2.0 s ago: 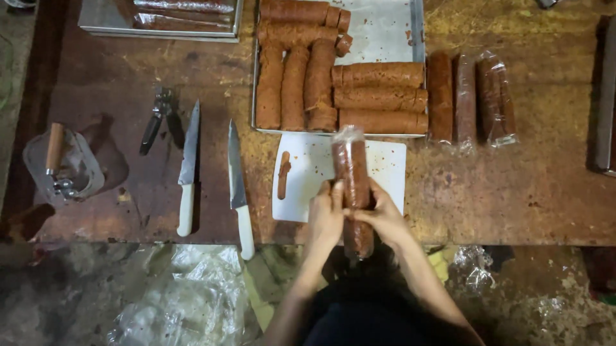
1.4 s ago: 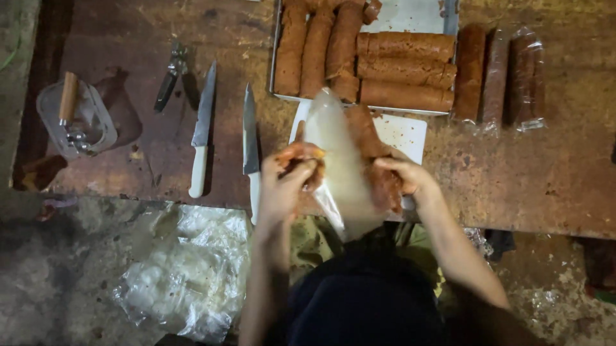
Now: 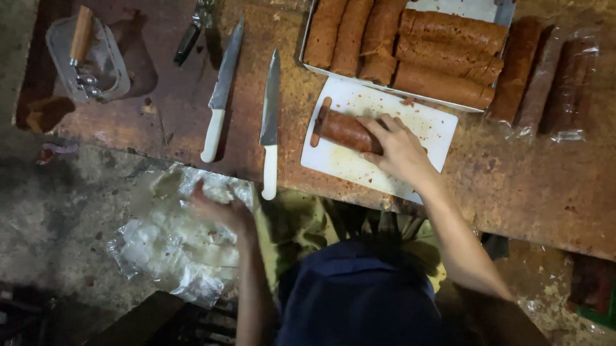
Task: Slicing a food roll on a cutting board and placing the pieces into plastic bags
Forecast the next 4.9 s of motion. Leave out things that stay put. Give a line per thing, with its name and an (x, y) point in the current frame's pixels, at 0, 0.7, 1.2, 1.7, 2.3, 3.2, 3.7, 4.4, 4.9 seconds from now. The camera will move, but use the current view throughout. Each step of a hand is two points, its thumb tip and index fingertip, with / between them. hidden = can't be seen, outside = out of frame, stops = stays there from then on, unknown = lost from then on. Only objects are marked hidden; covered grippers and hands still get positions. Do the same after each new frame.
white-handled knife: (270, 128) (310, 127) (341, 118) (318, 177) (349, 138) (359, 136) (336, 183) (341, 191) (393, 136)
left hand: (225, 181)/(194, 184) (315, 178)/(303, 170) (335, 154)/(324, 158) (310, 220)/(292, 214) (338, 173)/(329, 179) (353, 168)/(341, 172) (326, 231)/(318, 220) (335, 221)/(321, 220) (374, 173)/(360, 174)
right hand: (361, 159)/(358, 122) (347, 156)/(351, 123) (346, 155)/(356, 129) (353, 160)/(360, 130) (354, 155)/(366, 131) (367, 159)/(376, 135) (377, 167)/(384, 137) (379, 161)/(388, 136) (386, 169)/(399, 143)

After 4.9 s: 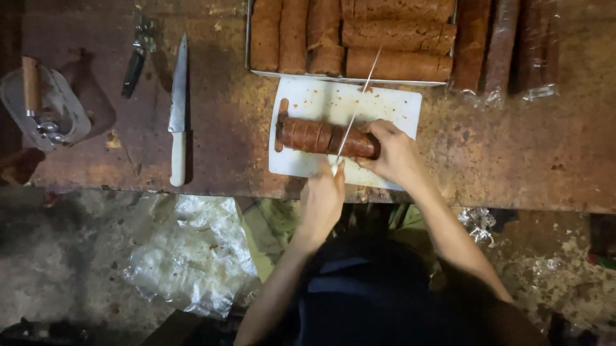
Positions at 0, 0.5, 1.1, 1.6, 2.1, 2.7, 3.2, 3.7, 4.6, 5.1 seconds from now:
brown food roll: (333, 139) (332, 138) (339, 139) (343, 140) (342, 141) (347, 143) (343, 141) (343, 143) (335, 122) outside
white-handled knife: (350, 130) (319, 196) (367, 121) (328, 199) (386, 124) (347, 192) (398, 132) (347, 193) (251, 120) (251, 120)
left hand: (341, 170)/(329, 173) (310, 249)/(308, 244) (365, 157)/(347, 161) (321, 236)/(305, 238) (376, 162)/(358, 167) (344, 227)/(326, 226) (382, 175)/(366, 174) (338, 220)/(317, 214) (320, 141)/(312, 97) outside
right hand: (356, 163)/(365, 133) (357, 158)/(364, 130) (368, 163)/(378, 143) (370, 173)/(376, 138) (378, 164)/(388, 148) (386, 174)/(394, 148) (386, 170)/(398, 153) (405, 172)/(414, 147) (360, 150)/(364, 119) unknown

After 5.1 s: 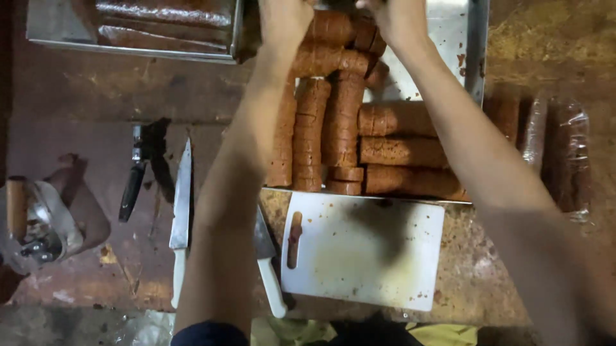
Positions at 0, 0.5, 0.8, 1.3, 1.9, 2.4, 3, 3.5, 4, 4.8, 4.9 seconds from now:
brown food roll: (337, 5) outside outside hidden hidden hidden hidden hidden hidden hidden hidden
brown food roll: (568, 159) (568, 159) (562, 145) (517, 178) (364, 267) (354, 251) (363, 246) (360, 251) (354, 241) (353, 237) (351, 242)
white-handled knife: (264, 242) (264, 242) (264, 242) (264, 242) (264, 242) (264, 242) (264, 242) (264, 242) (264, 257) (309, 282) (306, 313)
clear plastic wrapper: (572, 159) (572, 159) (562, 146) (526, 182) (364, 300) (228, 331) outside outside outside hidden hidden
left hand: (315, 5)/outside outside (229, 175)/(218, 163) (360, 292)/(358, 276) (340, 290)/(336, 293) outside outside (215, 332)/(202, 326) (285, 295)/(276, 288) (307, 330)/(299, 331) outside

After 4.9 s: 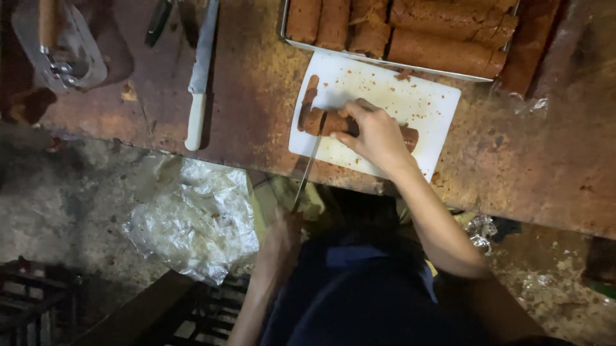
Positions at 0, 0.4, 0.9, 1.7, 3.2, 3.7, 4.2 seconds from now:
brown food roll: (360, 130) (366, 129) (368, 130) stops
white-handled knife: (306, 178) (337, 111) (338, 117) (362, 102) (333, 181) (382, 125) (357, 170)
left hand: (306, 226)/(303, 222) (332, 147)/(321, 149) (334, 151)/(318, 149) (354, 138)/(340, 142) (321, 223)/(320, 219) (376, 151)/(358, 154) (338, 210)/(332, 197)
right hand: (337, 138)/(342, 118) (350, 146)/(356, 122) (344, 142)/(355, 123) (362, 148)/(368, 128) (384, 158)/(381, 126) (384, 157)/(392, 137) (392, 162)/(401, 140)

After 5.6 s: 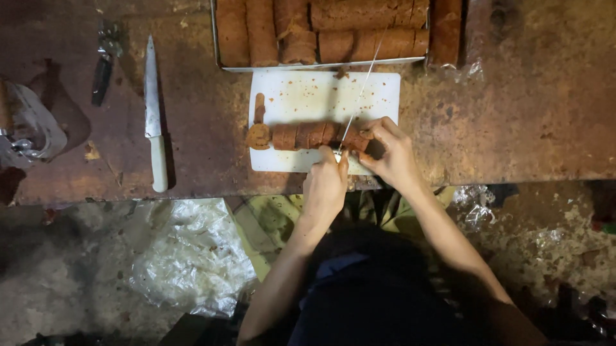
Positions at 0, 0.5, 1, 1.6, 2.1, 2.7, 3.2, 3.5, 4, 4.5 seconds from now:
brown food roll: (322, 136) (320, 137) (320, 135) (323, 135) (319, 136) (318, 134) outside outside outside outside
brown food roll: (476, 35) (476, 35) (476, 35) (476, 35) (476, 35) (476, 35) (476, 35) (476, 35) (479, 13) (474, 45)
white-handled knife: (352, 115) (325, 189) (370, 120) (334, 184) (211, 138) (231, 119) stops
clear plastic wrapper: (476, 37) (476, 37) (476, 37) (476, 37) (476, 37) (476, 37) (476, 37) (476, 37) (481, 5) (479, 33)
left hand: (349, 155)/(333, 161) (324, 220)/(312, 229) (362, 158)/(347, 161) (329, 209)/(317, 218) (231, 165)/(212, 171) (279, 146)/(273, 118) outside unknown
right hand: (357, 154)/(362, 139) (358, 148)/(366, 135) (362, 157)/(372, 140) (377, 159)/(387, 138) (354, 159)/(349, 122) (344, 158)/(338, 117) (350, 32)/outside outside outside (440, 38)/(455, 30)

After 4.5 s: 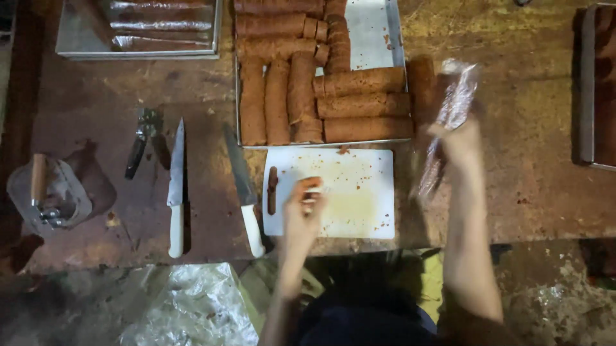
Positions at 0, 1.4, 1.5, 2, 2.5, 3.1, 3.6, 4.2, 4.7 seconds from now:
brown food roll: (447, 130) (335, 194) (336, 197) (330, 197) (334, 200) (332, 201) stops
white-handled knife: (244, 190) (244, 190) (244, 190) (242, 188) (289, 192) (287, 257) (304, 182) (293, 262) (314, 183)
clear plastic wrapper: (449, 125) outside (176, 340) (176, 340) hidden hidden hidden hidden hidden
left hand: (321, 195)/(320, 179) outside outside (257, 213)/(232, 212) (291, 226)/(283, 228) (291, 294)/(277, 295) (309, 211)/(297, 217) (302, 311)/(278, 293) (317, 215)/(308, 227)
right hand: (419, 130)/(430, 124) (313, 220)/(305, 184) (317, 223)/(307, 188) (310, 226)/(301, 193) (305, 222)/(304, 195) (305, 216)/(307, 193) (316, 220)/(320, 196) (320, 222)/(318, 197) (325, 218)/(326, 194)

